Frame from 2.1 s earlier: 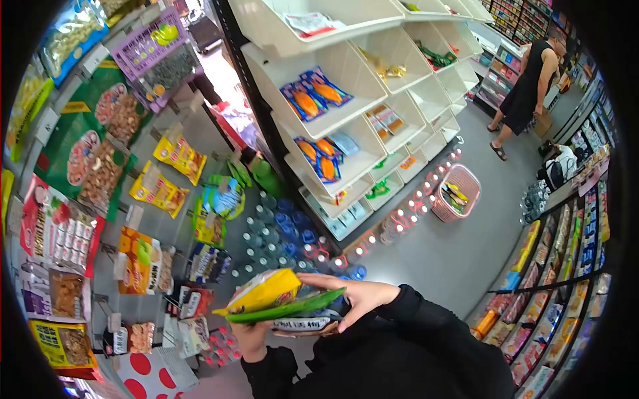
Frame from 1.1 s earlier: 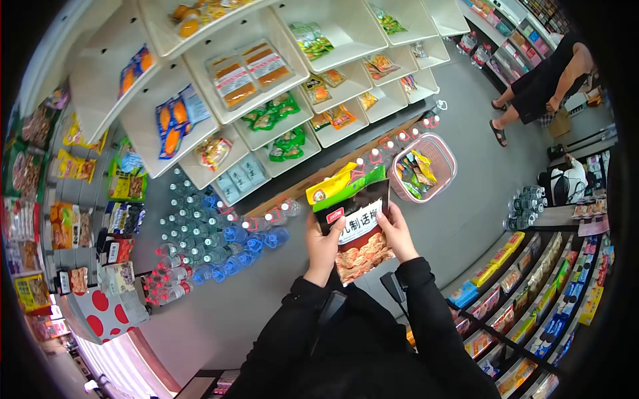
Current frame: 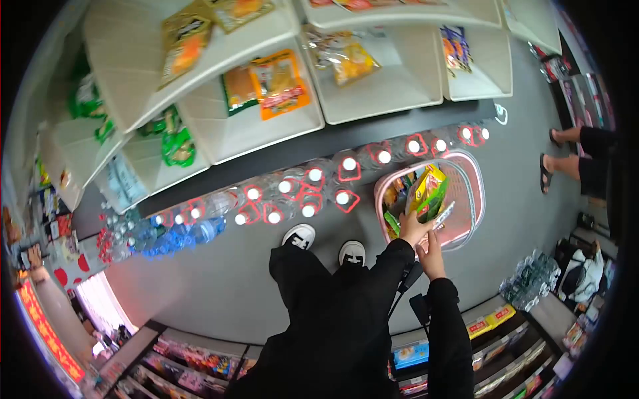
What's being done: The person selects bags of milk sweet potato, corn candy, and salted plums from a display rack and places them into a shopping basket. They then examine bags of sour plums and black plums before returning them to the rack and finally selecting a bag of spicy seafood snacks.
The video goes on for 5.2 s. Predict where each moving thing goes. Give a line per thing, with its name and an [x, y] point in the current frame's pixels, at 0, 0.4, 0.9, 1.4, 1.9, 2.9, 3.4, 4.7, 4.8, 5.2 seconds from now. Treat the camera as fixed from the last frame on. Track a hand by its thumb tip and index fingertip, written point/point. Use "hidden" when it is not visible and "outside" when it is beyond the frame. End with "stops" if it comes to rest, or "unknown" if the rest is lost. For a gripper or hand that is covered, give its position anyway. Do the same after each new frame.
red and black bayberry bag: [57, 228] [57, 228] [57, 228] [57, 228] [57, 228] [57, 228] [57, 228] [57, 239] [60, 245] [66, 241]
left hand: [430, 222]/[416, 213] [301, 307]/[296, 291] [146, 380]/[150, 371] [96, 366]/[98, 357] [73, 322]/[74, 316] [60, 259]/[59, 255] [58, 264]/[58, 260] [58, 253]/[57, 248] [59, 254]/[59, 249] [62, 251]/[63, 248]
right hand: [417, 247]/[431, 228] [347, 329]/[348, 313] [144, 397]/[144, 384] [91, 380]/[91, 370] [61, 315]/[61, 309] [63, 249]/[61, 239] [62, 256]/[63, 252] [54, 234]/[54, 233] [56, 238]/[56, 236] [66, 240]/[67, 235]

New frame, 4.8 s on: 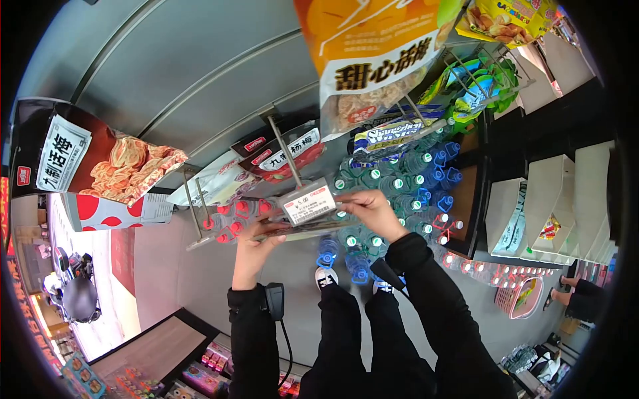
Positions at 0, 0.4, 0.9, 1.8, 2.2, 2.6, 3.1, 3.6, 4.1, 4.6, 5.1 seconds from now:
white sour plum bag: [305, 231] [347, 248] [394, 211] [382, 225] [409, 226] [460, 220] [456, 207] [429, 208] [406, 206] [384, 204] [393, 204]
red and black bayberry bag: [308, 220] [346, 227] [390, 181] [382, 210] [416, 201] hidden hidden hidden hidden hidden hidden
blue black-plum bag: [397, 138] [397, 138] [390, 138] [393, 203] [433, 200] hidden hidden hidden hidden hidden hidden
left hand: [284, 240]/[284, 226] [328, 245]/[325, 237] [376, 207]/[364, 195] [371, 220]/[363, 211] [403, 213]/[392, 202] [457, 215]/[438, 195] [455, 205]/[445, 186] [426, 204]/[420, 192] unknown
right hand: [342, 209]/[335, 202] [394, 239]/[384, 226] [415, 145]/[417, 123] [421, 209]/[412, 199] [463, 235]/[451, 200] [483, 215]/[479, 203] [485, 200]/[479, 185] [468, 136]/[458, 123] [434, 103]/[444, 92] [434, 102]/[429, 98] [431, 107]/[431, 93]

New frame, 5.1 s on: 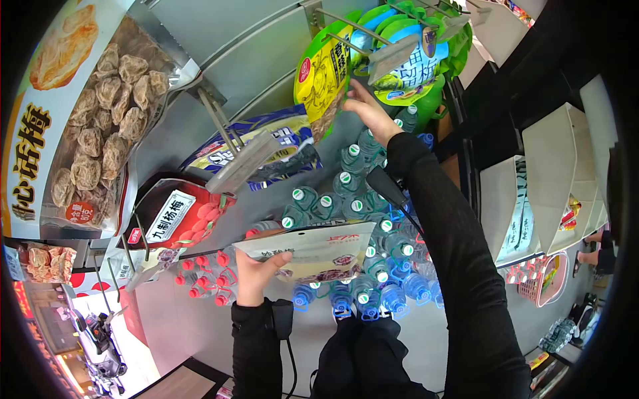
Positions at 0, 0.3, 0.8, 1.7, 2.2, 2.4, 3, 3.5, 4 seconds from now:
white sour plum bag: [310, 253] [313, 256] [317, 266] [375, 252] [412, 281] [403, 288] [438, 267] [434, 273] [456, 259]
yellow-green spicy seafood bag: [323, 80] [312, 92] [329, 100] [399, 155] [424, 211] [430, 221] [436, 188] [435, 209] [462, 190]
round blue-green plum bag: [408, 65] [408, 65] [408, 65] [408, 65] [408, 65] [408, 65] [408, 65] [416, 72] [429, 98]
left hand: [291, 255]/[277, 232] [292, 256]/[279, 230] [297, 263]/[286, 238] [352, 250]/[343, 218] [390, 277]/[381, 238] [380, 277]/[366, 237] [422, 272]/[382, 230] [419, 275]/[401, 250] [435, 259]/[420, 226]
right hand: [344, 102]/[350, 82] [352, 110]/[354, 115] [371, 122]/[364, 114] [436, 176]/[425, 166] [454, 233]/[445, 215] [451, 239]/[439, 225] [457, 103]/[450, 99] [446, 93]/[434, 88] [459, 120]/[447, 113]

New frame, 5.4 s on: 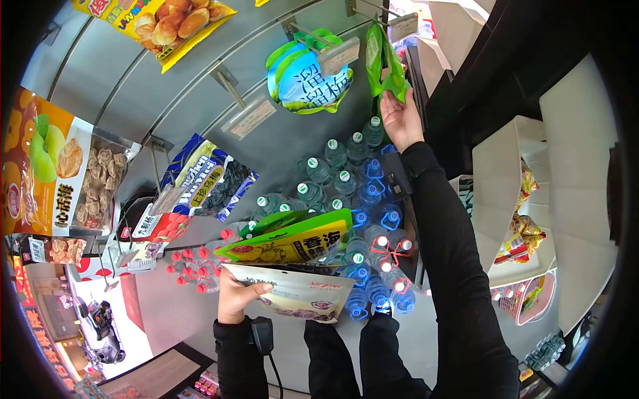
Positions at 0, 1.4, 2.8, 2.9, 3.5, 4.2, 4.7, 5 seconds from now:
white sour plum bag: [295, 292] outside hidden hidden [551, 319] [539, 301] [535, 295] [528, 296]
red and black bayberry bag: hidden outside hidden hidden hidden hidden [551, 278] [546, 293]
blue black-plum bag: hidden hidden hidden hidden [581, 328] [571, 288] [567, 289] [564, 290]
yellow-green spicy seafood bag: [292, 240] hidden hidden hidden [578, 324] [567, 282] stops
round blue-green plum bag: [280, 221] [317, 361] hidden hidden hidden hidden hidden hidden
green snack pouch: [387, 66] [377, 337] hidden hidden hidden hidden hidden hidden
left hand: [272, 284]/[263, 260] outside/[281, 381] unknown
right hand: [412, 89]/[395, 90] [396, 335]/[387, 303] unknown

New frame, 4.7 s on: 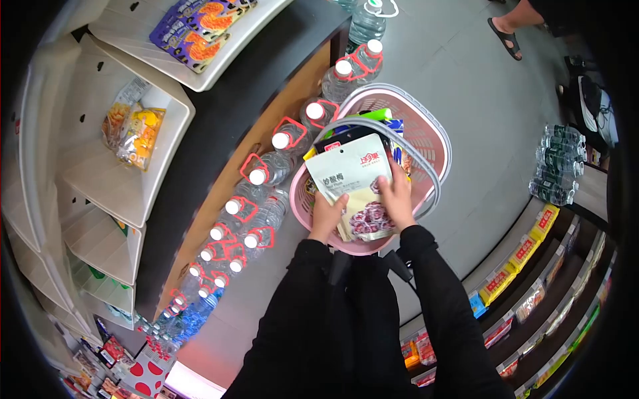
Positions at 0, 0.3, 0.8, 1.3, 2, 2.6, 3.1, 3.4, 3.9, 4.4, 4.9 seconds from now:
pink shopping basket: [371, 170] [371, 170] [371, 170] [371, 170] [370, 173] [377, 169] [367, 176] [364, 177] [368, 179] [384, 240] [316, 321]
white sour plum bag: [354, 190] [351, 194] [353, 189] [357, 193] [371, 190] stops
red and black bayberry bag: [341, 142] [375, 168] [397, 157] [354, 158] stops
blue black-plum bag: [396, 140] [401, 142] [406, 153] stops
left hand: [345, 195]/[327, 188] [342, 183]/[334, 179] [327, 191]/[307, 180] [349, 223]/[333, 195] [334, 267]/[315, 239] [379, 195]/[374, 183] [413, 197]/[399, 171] [382, 229]/[370, 202] [378, 254]/[374, 235] [323, 324]/[296, 315] [283, 384]/[281, 379]
right hand: [380, 181]/[395, 160] [400, 167]/[402, 160] [401, 191]/[422, 175] [401, 210]/[406, 187] [401, 176]/[412, 141] [435, 134]/[440, 134] [429, 169]/[436, 161] [411, 165]/[422, 142] [387, 209]/[393, 212] [386, 320]/[393, 322] outside

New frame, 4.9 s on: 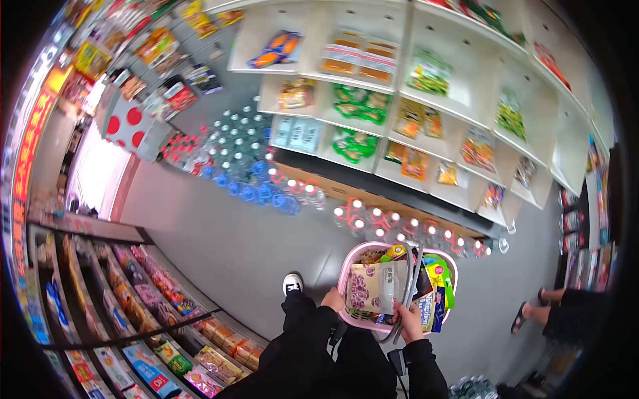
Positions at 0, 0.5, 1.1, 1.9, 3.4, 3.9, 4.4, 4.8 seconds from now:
pink shopping basket: [397, 287] [295, 266] [225, 241] [198, 217] [199, 200] [192, 194] [198, 198] [198, 198]
white sour plum bag: [377, 286] [377, 286] [377, 286] [377, 286] [377, 286] [377, 286] [181, 185] [185, 192]
left hand: [343, 295]/[335, 292] [243, 285]/[233, 285] [199, 267]/[200, 269] [175, 238]/[176, 237] [179, 203]/[183, 202] [174, 193]/[178, 195] [177, 189]/[180, 186] [179, 196]/[182, 189]
right hand: [398, 304]/[398, 309] [283, 268]/[285, 273] [191, 232]/[194, 234] [164, 203]/[169, 204] [187, 202]/[192, 204] [191, 193]/[197, 193] [182, 193]/[189, 192] [187, 198]/[190, 201]

